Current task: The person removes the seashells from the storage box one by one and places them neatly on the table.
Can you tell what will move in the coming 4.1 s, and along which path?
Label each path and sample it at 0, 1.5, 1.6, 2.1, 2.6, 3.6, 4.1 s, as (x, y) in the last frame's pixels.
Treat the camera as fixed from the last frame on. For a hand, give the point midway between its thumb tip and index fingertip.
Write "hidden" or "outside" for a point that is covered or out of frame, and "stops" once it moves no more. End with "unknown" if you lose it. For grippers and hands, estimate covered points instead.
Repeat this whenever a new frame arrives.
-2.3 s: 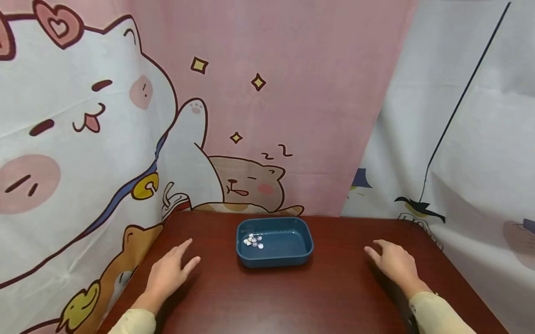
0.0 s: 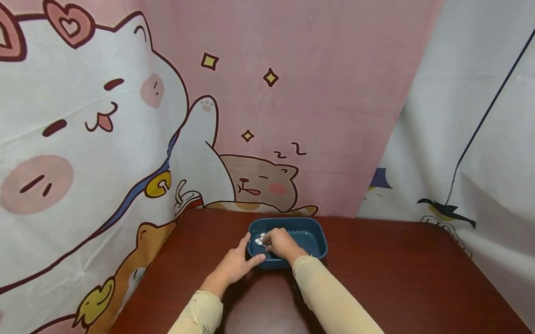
right hand: (270, 246) (274, 244) (276, 243) (302, 222) (333, 235) (336, 249) (332, 245)

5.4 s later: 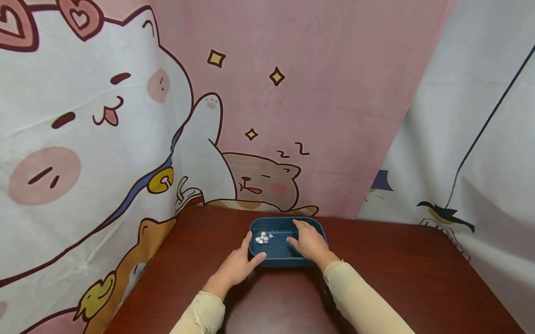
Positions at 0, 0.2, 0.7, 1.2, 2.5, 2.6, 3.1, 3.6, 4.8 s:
right hand: (296, 230) (296, 233) (291, 236) (274, 238) (274, 242) (273, 243) (274, 248) (275, 251) (307, 238)

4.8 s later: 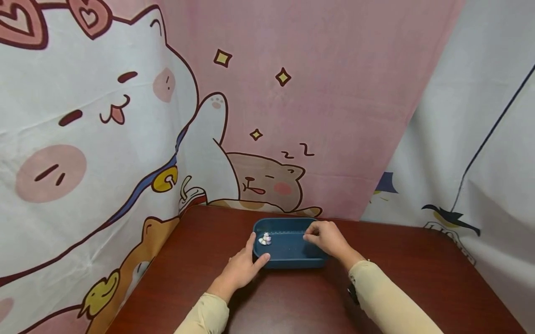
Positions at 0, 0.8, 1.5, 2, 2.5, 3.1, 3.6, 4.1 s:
right hand: (310, 239) (340, 235) (341, 244) stops

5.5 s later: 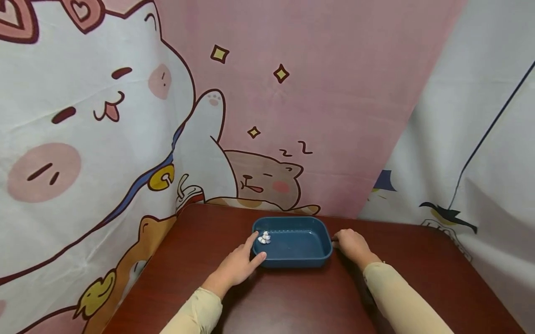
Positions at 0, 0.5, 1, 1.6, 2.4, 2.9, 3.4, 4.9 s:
blue plastic storage box: (292, 242) (275, 238) (271, 238) stops
left hand: (267, 245) (254, 244) (248, 244) (248, 243) (248, 244) (246, 243) stops
right hand: (338, 246) (337, 247) (337, 247) (324, 240) (320, 245) (324, 244) (323, 247) (255, 244)

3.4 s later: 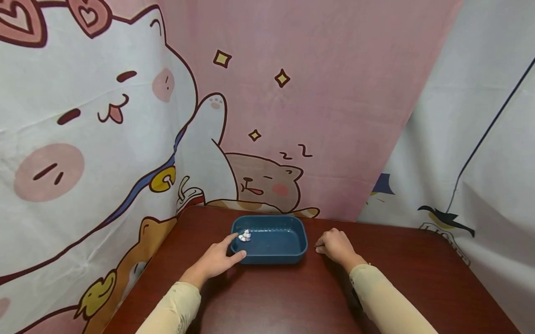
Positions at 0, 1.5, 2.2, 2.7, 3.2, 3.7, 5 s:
right hand: (322, 249) (255, 246) (259, 246) (308, 232) (347, 253) (344, 252) (250, 244)

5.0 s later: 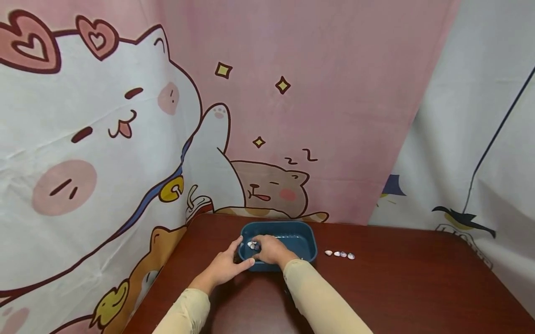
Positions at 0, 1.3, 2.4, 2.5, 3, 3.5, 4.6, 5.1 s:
small purple seashell: hidden (263, 247) hidden hidden hidden hidden (358, 258) (358, 258)
right hand: (258, 249) (270, 250) (269, 254) (269, 255) (274, 257) (317, 238) (365, 261) (364, 260)

